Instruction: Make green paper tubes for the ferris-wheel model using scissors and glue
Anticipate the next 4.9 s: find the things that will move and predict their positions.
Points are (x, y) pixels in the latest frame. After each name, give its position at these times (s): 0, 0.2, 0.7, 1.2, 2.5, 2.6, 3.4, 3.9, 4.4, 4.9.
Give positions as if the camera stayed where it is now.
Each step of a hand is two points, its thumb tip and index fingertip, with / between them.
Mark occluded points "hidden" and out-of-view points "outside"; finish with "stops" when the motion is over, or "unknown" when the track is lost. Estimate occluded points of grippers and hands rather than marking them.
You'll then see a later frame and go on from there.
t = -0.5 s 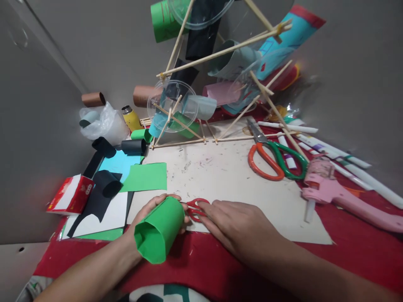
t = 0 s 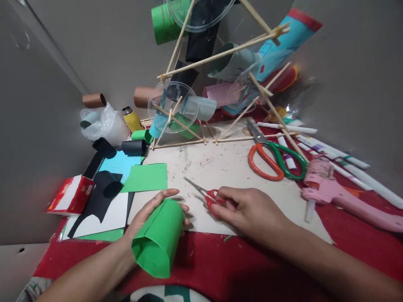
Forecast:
green paper tube: (159, 237) (158, 237) (158, 239) (166, 246) (165, 249) (165, 250) (166, 254) (165, 252) (164, 252) (148, 254)
small red-handled scissors: (208, 195) (212, 212) (208, 228) (207, 231) (208, 233) (208, 233) (210, 234) (208, 234) (208, 235) (212, 223)
left hand: (165, 194)/(176, 193) (165, 193)/(171, 201) (163, 194)/(169, 206) (174, 199)/(179, 214) (176, 202)/(184, 221) (176, 202)/(184, 221) (176, 206)/(184, 226) (175, 205)/(181, 224) (176, 206)/(183, 227) (165, 207)/(174, 225)
right hand: (211, 206)/(223, 215) (210, 226)/(233, 227) (213, 245)/(234, 243) (211, 250)/(233, 248) (220, 248)/(241, 248) (220, 248)/(242, 247) (228, 248)/(242, 247) (222, 251)/(240, 252) (221, 251)/(240, 253) (225, 237)/(237, 239)

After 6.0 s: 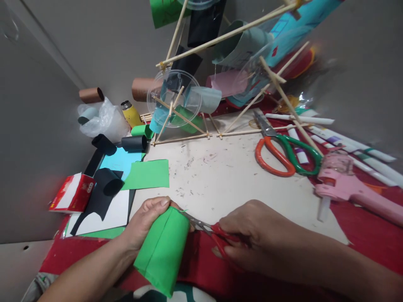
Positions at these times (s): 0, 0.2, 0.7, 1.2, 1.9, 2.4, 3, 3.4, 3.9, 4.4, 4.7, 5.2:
green paper tube: (162, 249) (164, 251) (166, 251) (166, 255) (168, 255) (168, 255) (169, 259) (168, 258) (167, 253) (169, 253) stops
left hand: (173, 199)/(180, 216) (175, 200)/(182, 218) (176, 202)/(182, 220) (177, 205)/(186, 225) (177, 206)/(184, 220) (176, 206)/(184, 221) (179, 209)/(186, 224) (179, 208)/(187, 224) (176, 203)/(182, 219) (178, 204)/(183, 220) stops

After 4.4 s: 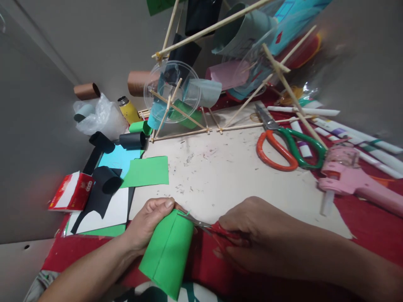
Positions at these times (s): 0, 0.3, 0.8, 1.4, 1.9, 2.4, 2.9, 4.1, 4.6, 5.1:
green paper tube: (168, 252) (168, 254) (168, 254) (168, 258) (163, 262) (170, 264) (161, 244) (168, 250) (167, 252) (168, 253)
small red-handled scissors: (214, 230) (214, 231) (214, 232) (216, 234) (216, 218) (220, 220) (216, 224) (214, 228) stops
left hand: (177, 201)/(182, 217) (177, 201)/(183, 218) (176, 203)/(184, 218) (176, 206)/(184, 222) (174, 208)/(188, 216) (187, 219)/(193, 210) (171, 193)/(178, 211) (177, 201)/(181, 217) stops
right hand: (233, 244)/(252, 248) (234, 245)/(251, 248) (238, 249)/(254, 252) (236, 247)/(255, 257) (225, 226)/(239, 235) (230, 226)/(238, 231) (228, 237)/(245, 242) (226, 243)/(243, 249) (228, 246)/(250, 252) (228, 245)/(252, 249)

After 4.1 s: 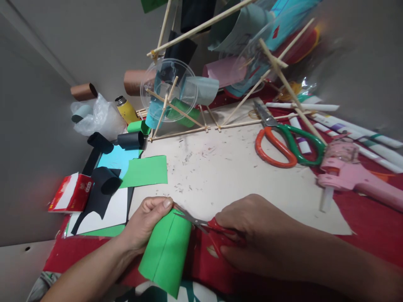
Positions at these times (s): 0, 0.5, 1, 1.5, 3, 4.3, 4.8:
right hand: (225, 242)/(241, 247) (227, 245)/(249, 250) (227, 243)/(251, 247) (230, 243)/(249, 246) (230, 240)/(246, 247) (236, 248)/(252, 252) (237, 247)/(255, 254)

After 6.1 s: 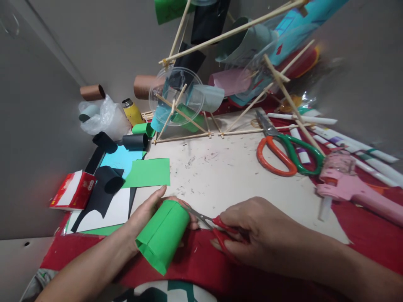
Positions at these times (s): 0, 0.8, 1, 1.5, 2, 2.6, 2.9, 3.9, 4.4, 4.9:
green paper tube: (162, 236) (181, 220) (180, 220) (181, 223) (163, 231) (157, 241) (161, 243) stops
small red-handled scissors: (215, 225) (188, 278) (205, 258) (214, 279) outside (209, 229) (207, 229) (206, 232) stops
left hand: (170, 186)/(190, 208) (169, 189)/(182, 196) (167, 187)/(186, 190) (164, 189)/(184, 188) (167, 185)/(181, 200) (162, 192)/(174, 207) (168, 195)/(179, 210) (170, 197)/(180, 211) stops
right hand: (226, 236)/(247, 242) (196, 298)/(207, 270) (201, 288)/(210, 274) outside/(215, 286) outside/(219, 297) (216, 243)/(233, 248) (220, 244)/(230, 249) (223, 247)/(235, 252) (225, 250)/(238, 254) (228, 251)/(241, 255)

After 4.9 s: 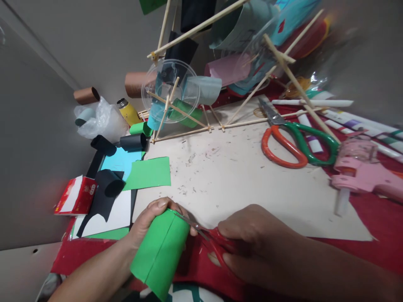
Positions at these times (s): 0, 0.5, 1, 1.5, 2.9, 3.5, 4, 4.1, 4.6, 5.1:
green paper tube: (161, 253) (162, 255) (164, 256) (164, 255) (165, 246) (162, 236) (163, 239) (162, 239) (161, 240) (164, 243)
small red-handled scissors: (212, 237) (211, 236) (213, 236) hidden (220, 231) (218, 223) (218, 226) stops
left hand: (169, 202)/(178, 215) (171, 204)/(180, 219) (173, 206)/(184, 221) (173, 204)/(184, 222) (168, 198)/(187, 214) (159, 192)/(173, 201) (162, 193)/(190, 216) (163, 194)/(189, 215) (161, 193)/(186, 220) (164, 197)/(192, 226)

